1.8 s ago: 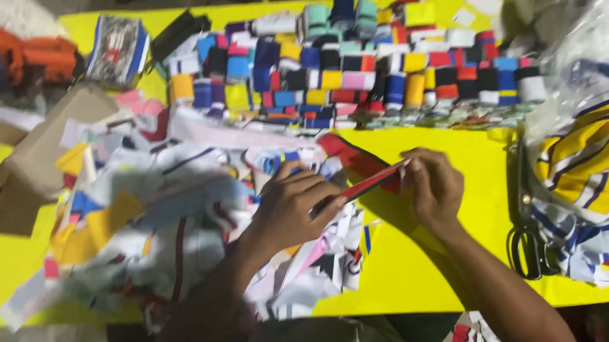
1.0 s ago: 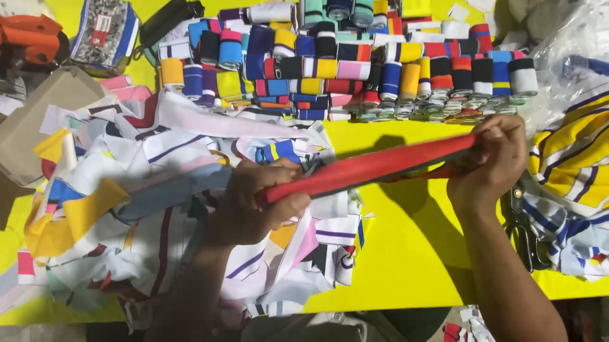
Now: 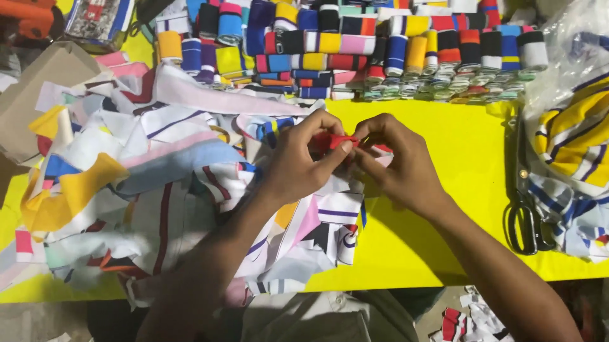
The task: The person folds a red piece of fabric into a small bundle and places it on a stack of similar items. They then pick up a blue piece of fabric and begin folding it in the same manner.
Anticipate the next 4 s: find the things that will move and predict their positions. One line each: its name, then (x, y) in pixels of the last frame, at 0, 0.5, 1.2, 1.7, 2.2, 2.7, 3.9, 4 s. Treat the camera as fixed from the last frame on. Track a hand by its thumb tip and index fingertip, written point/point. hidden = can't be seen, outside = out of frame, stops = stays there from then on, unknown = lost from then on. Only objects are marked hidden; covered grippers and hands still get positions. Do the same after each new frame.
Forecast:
red fabric strip with black edge: (341, 143) (346, 142) (351, 157) (374, 141) (358, 151) (359, 143) (354, 158) (354, 157)
left hand: (350, 147)/(343, 140) (339, 141)/(327, 113) (347, 164)/(361, 137) (356, 163)/(357, 126) (343, 148)/(351, 139) (353, 147)/(355, 134) (327, 138)/(343, 135) (324, 135)/(344, 134)
right hand: (354, 156)/(357, 137) (353, 159)/(359, 142) (353, 158)/(349, 145) (376, 148)/(373, 134) (368, 151)/(369, 124) (366, 148)/(361, 138) (370, 149)/(361, 141) (371, 149)/(361, 142)

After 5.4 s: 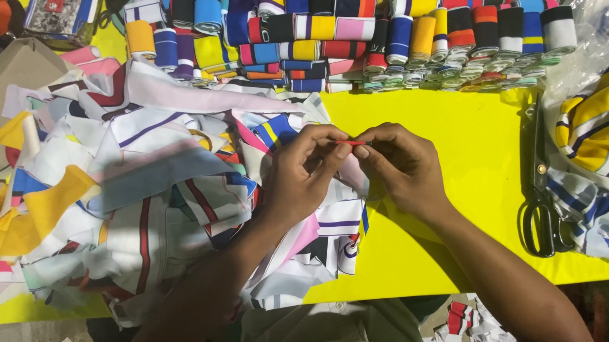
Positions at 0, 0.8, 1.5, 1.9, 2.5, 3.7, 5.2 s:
left hand: (342, 151)/(343, 137) (331, 147)/(342, 138) (341, 154)/(342, 136) (341, 152)/(344, 140) (345, 152)/(347, 142) (344, 156)/(354, 148) (346, 157)/(346, 143)

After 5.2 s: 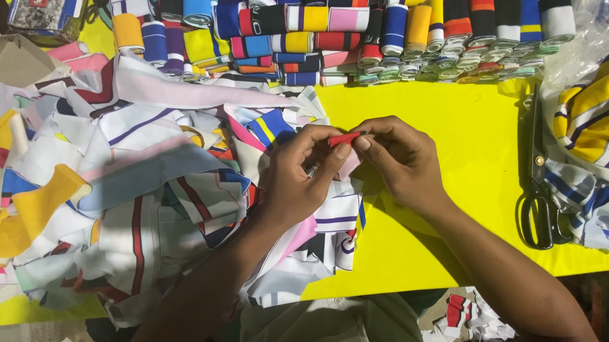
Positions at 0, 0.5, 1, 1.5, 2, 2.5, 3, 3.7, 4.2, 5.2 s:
left hand: (340, 151)/(341, 138) (362, 171)/(351, 123) (337, 153)/(339, 139) (347, 156)/(344, 140) (333, 148)/(339, 141) (331, 145)/(336, 139) (332, 147)/(338, 138) (332, 149)/(344, 145) (341, 155)/(339, 145) (339, 156)/(337, 145)
right hand: (362, 140)/(354, 129) (350, 154)/(341, 137) (353, 153)/(344, 138) (361, 145)/(353, 135) (360, 145)/(349, 131) (357, 147)/(344, 132) (355, 150)/(349, 135) (360, 157)/(351, 144) (359, 155)/(350, 142) (357, 153)/(347, 139)

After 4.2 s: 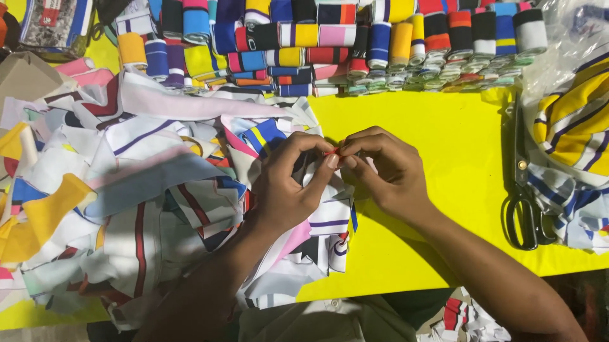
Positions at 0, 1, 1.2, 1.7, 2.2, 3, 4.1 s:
red fabric strip with black edge: (332, 155) (340, 152) (339, 150) (339, 159) (344, 157) (343, 162) (339, 159)
left hand: (332, 160)/(330, 151) (330, 161)/(329, 151) (328, 159)/(328, 149) (326, 164)/(333, 150) (346, 183)/(351, 158) (334, 175)/(337, 133) (328, 155)/(332, 144)
right hand: (350, 160)/(341, 148) (349, 159)/(339, 146) (349, 157)/(341, 142) (356, 159)/(348, 151) (368, 159)/(360, 145) (369, 153)/(354, 147) (349, 157)/(343, 143)

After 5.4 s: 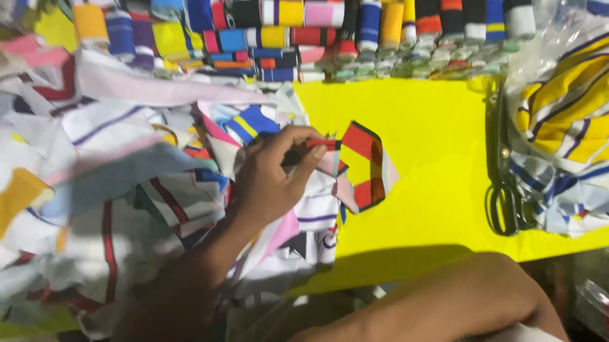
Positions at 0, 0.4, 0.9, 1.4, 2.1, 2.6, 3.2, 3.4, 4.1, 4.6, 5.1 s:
red fabric strip with black edge: (350, 163) (334, 149) (326, 146) (328, 144) (328, 153) (331, 146) (332, 145) (333, 146) (333, 156) (331, 147) (332, 146)
left hand: (319, 147)/(319, 139) (316, 150)/(324, 139) (319, 143)/(322, 133) (321, 147)/(322, 135) (299, 148)/(318, 140) (324, 155)/(327, 134) (324, 149)/(324, 132) (324, 151)/(324, 138) (303, 147)/(323, 139) (323, 153)/(323, 132) (326, 151)/(328, 136)
right hand: outside (325, 169)/(322, 146) (340, 152)/(330, 134) (340, 144)/(331, 128) (351, 142)/(337, 130) (342, 149)/(331, 127) (340, 150)/(332, 135) (345, 150)/(337, 133) (353, 147)/(340, 137) (344, 145)/(333, 129) (344, 146)/(337, 132)

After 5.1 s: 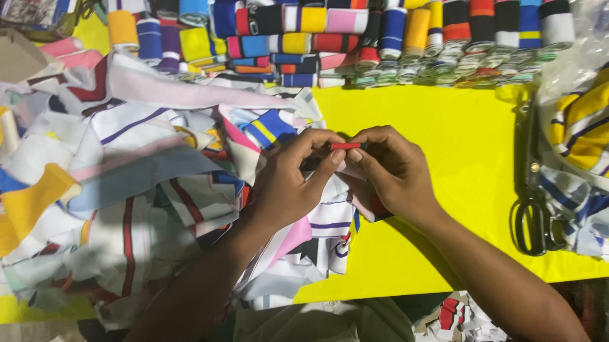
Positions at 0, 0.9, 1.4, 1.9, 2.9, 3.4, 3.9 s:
left hand: (340, 157)/(342, 142) (336, 162)/(344, 148) (336, 157)/(339, 140) (350, 177)/(345, 124) (329, 156)/(339, 143) (336, 158)/(337, 132) (332, 157)/(337, 143)

